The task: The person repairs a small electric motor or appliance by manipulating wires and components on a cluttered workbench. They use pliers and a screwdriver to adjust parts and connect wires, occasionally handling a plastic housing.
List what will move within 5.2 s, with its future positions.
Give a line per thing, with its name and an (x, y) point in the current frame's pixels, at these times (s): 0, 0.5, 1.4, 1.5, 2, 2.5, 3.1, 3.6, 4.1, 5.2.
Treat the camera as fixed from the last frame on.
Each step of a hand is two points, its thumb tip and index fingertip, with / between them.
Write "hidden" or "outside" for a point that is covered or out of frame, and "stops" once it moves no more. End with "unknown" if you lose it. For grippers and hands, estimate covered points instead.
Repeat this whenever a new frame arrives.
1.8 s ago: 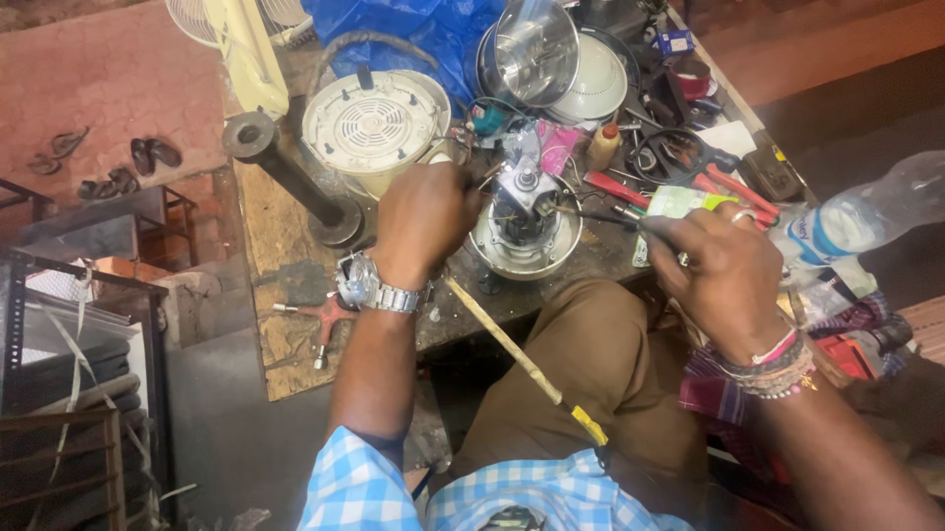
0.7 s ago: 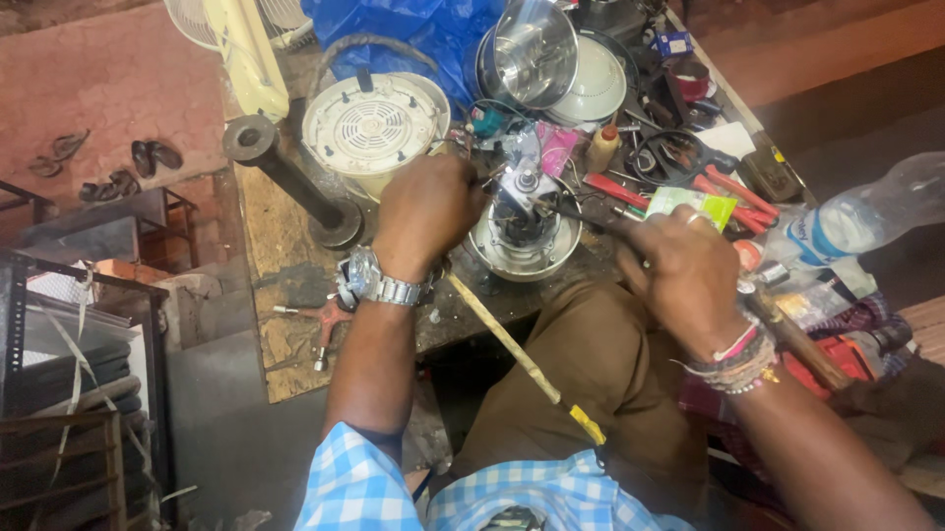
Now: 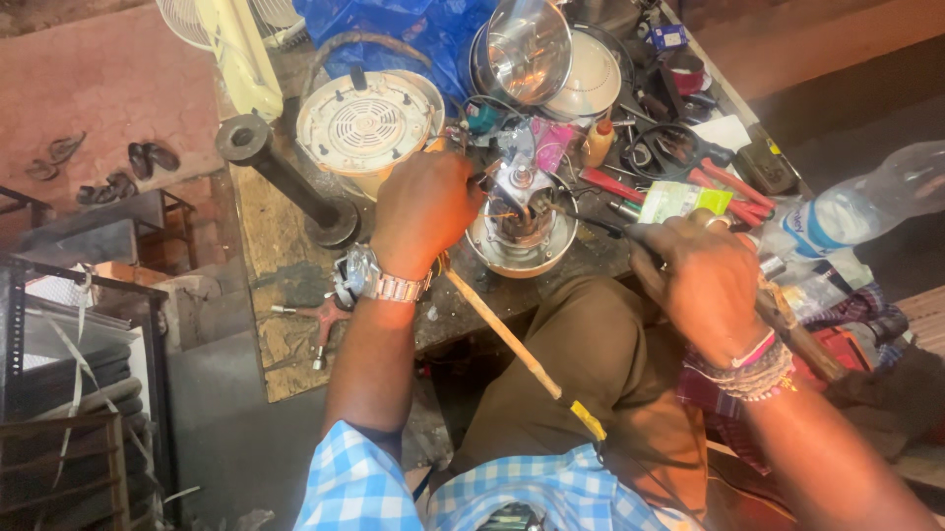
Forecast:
test probe with taped stick handle: (486, 316) (472, 335) (652, 324) (650, 319) (646, 311) stops
test probe with taped stick handle: (638, 240) (713, 233) (690, 223) (682, 222) (650, 210) stops
left hand: (477, 188)/(464, 187) (464, 229)/(454, 199) (632, 252)/(635, 253) (631, 253)/(630, 249) (622, 242)/(631, 239) (626, 240)/(635, 240) (625, 241)/(629, 235) stops
right hand: (638, 255)/(635, 235) (707, 240)/(719, 226) (687, 224)/(693, 218) (677, 220)/(681, 216) (651, 212)/(654, 208) stops

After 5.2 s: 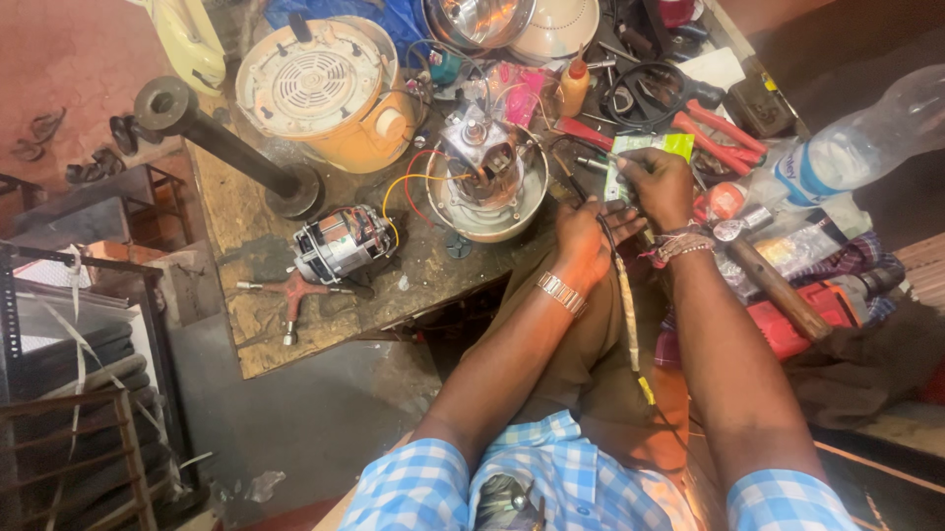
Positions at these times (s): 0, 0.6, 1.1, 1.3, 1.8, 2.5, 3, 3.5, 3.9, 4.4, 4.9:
test probe with taped stick handle: (622, 274) (621, 274) (621, 275) (621, 270) (599, 219) (626, 259) stops
test probe with taped stick handle: (623, 161) (622, 161) (622, 164) (621, 164) (577, 219) (487, 331) (484, 327) (484, 334) (535, 309) stops
left hand: (596, 198)/(596, 196) (596, 198)/(598, 196) (596, 198)/(599, 196) (593, 199)/(592, 200) (599, 187)/(621, 195) (597, 196)/(602, 197) stops
right hand: (620, 162)/(621, 160) (620, 163)/(622, 160) (621, 163)/(623, 162) (621, 166)/(625, 163) (557, 293)/(579, 289) (438, 328)/(444, 323) (442, 325)/(445, 317) (443, 333)/(451, 328) (468, 296)/(476, 292) stops

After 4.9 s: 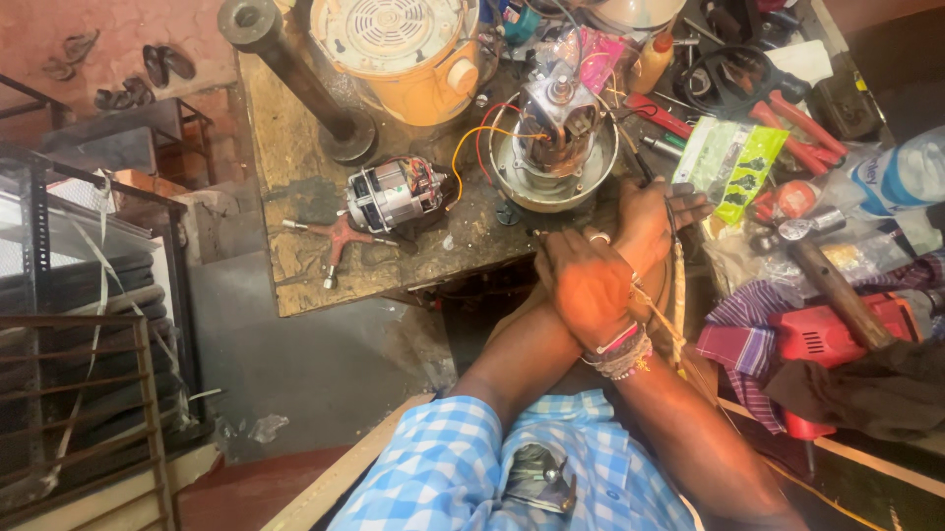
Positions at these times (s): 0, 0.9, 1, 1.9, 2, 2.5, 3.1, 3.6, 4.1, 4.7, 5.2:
test probe with taped stick handle: (678, 254) (679, 253) (678, 253) (659, 249) (668, 285) (697, 357) (649, 332) (819, 445) (780, 521) hidden hidden
test probe with taped stick handle: (608, 276) (612, 280) (613, 280) (663, 330) (770, 356) (732, 364) hidden hidden hidden hidden hidden
left hand: (663, 179)/(667, 180) (664, 176)/(666, 179) (663, 177)/(664, 180) (667, 245)/(661, 236) (673, 251)/(678, 246) (732, 302)/(741, 278) (625, 308)/(641, 281) (790, 427)/(812, 409) (790, 522)/(801, 489) (535, 261)/(537, 258) (521, 205)/(517, 197)
right hand: (541, 254)/(550, 247) (541, 255)/(554, 255) (541, 255)/(554, 254) (640, 333)/(649, 315) (747, 336)/(758, 329) (736, 383)/(743, 349) outside outside outside outside (863, 243)/(747, 227)

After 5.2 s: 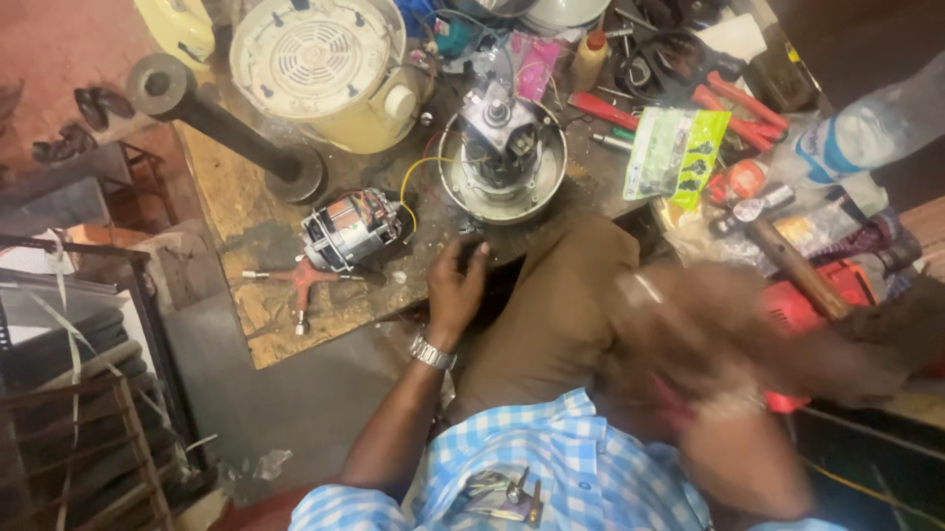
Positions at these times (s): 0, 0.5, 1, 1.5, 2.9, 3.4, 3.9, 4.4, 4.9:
round white vented cover: (313, 55) (313, 55) (313, 55) (313, 55) outside outside (699, 12) (683, 57) (683, 57)
left hand: (482, 248)/(479, 240) (486, 253)/(475, 251) (494, 266)/(479, 261) (494, 273)/(479, 265) (263, 4)/outside outside (713, 76)/(718, 58) (554, 78)/(532, 14) (467, 215)/(465, 205)
right hand: (763, 287)/(666, 277) (576, 219)/(568, 227) (578, 207)/(569, 211) (578, 210)/(570, 213) (556, 219)/(553, 219) (552, 222)/(551, 223) (551, 224)/(552, 213) (544, 226)/(544, 225) (597, 132)/(589, 141)

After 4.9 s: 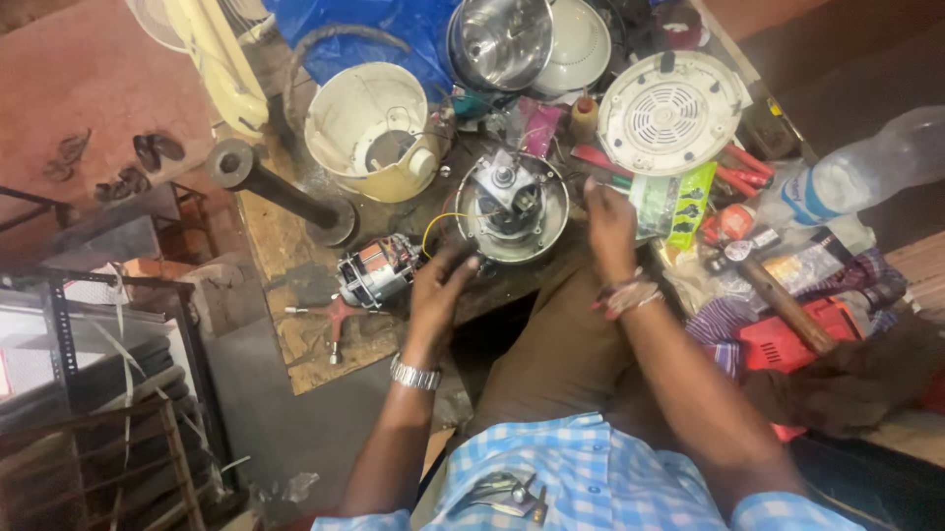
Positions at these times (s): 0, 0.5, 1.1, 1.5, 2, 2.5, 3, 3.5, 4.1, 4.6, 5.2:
cream plastic mixer housing with knob: (375, 133) (375, 133) (375, 133) (370, 138) (369, 133) (371, 137) (371, 137) (371, 137) (421, 105) (372, 117) (348, 64)
electric motor with coloured lead wires: (506, 192) (506, 195) (502, 204) (503, 197) (500, 196) (504, 193) (503, 194) (501, 201) (567, 176) (512, 180) (497, 187)
grey power cord: (343, 30) (343, 30) (343, 30) (343, 30) (343, 30) (343, 30) (337, 36) (333, 48) (335, 34) stops
left hand: (471, 263)/(468, 252) (416, 221)/(419, 209) (491, 136)/(493, 122) (408, 125)/(379, 92) (413, 175)/(387, 140) (457, 112)/(451, 109) (414, 44)/(416, 43) (372, 43)/(351, 38) (420, 129)/(424, 122) (385, 170)/(383, 147) (376, 131)/(345, 111)
right hand: (589, 183)/(583, 189) (557, 101)/(552, 111) (498, 168)/(494, 141) (539, 159)/(534, 143) (541, 167)/(536, 157) (552, 177)/(545, 164) (553, 177)/(547, 165) (550, 187)/(544, 174) (585, 170)/(577, 157) (535, 177)/(532, 171) (537, 173)/(534, 162)

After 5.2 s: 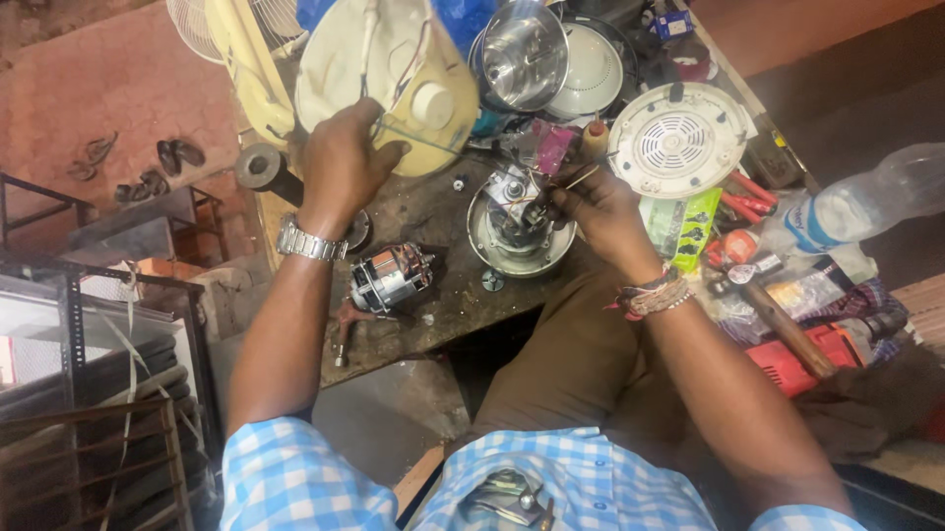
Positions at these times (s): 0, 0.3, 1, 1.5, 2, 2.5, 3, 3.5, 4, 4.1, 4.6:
cream plastic mixer housing with knob: (387, 86) (402, 70) (392, 63) (366, 79) (390, 148) stops
electric motor with coloured lead wires: (518, 207) (511, 207) (514, 213) (514, 211) (510, 213) (512, 212) (512, 210) (513, 209) (534, 222) stops
grey power cord: (365, 53) (365, 53) (365, 53) (365, 53) (365, 53) (366, 65) (369, 55) (376, 78) stops
left hand: (405, 148)/(378, 128) (425, 134)/(413, 92) (421, 117)/(413, 45) (390, 128)/(375, 46) (409, 197)/(395, 132) (378, 126)/(371, 117) (396, 70)/(376, 7) (486, 164)/(480, 154) (531, 183)/(515, 174) stops
right hand: (558, 194)/(555, 184) (555, 195)/(549, 185) (559, 194)/(552, 183) (561, 198)/(554, 184) (558, 195)/(551, 185) (560, 196)/(553, 184) (561, 197)/(552, 183) (571, 200)/(562, 188) (580, 234)/(575, 227) (579, 236)/(572, 229) (635, 236)/(639, 224)

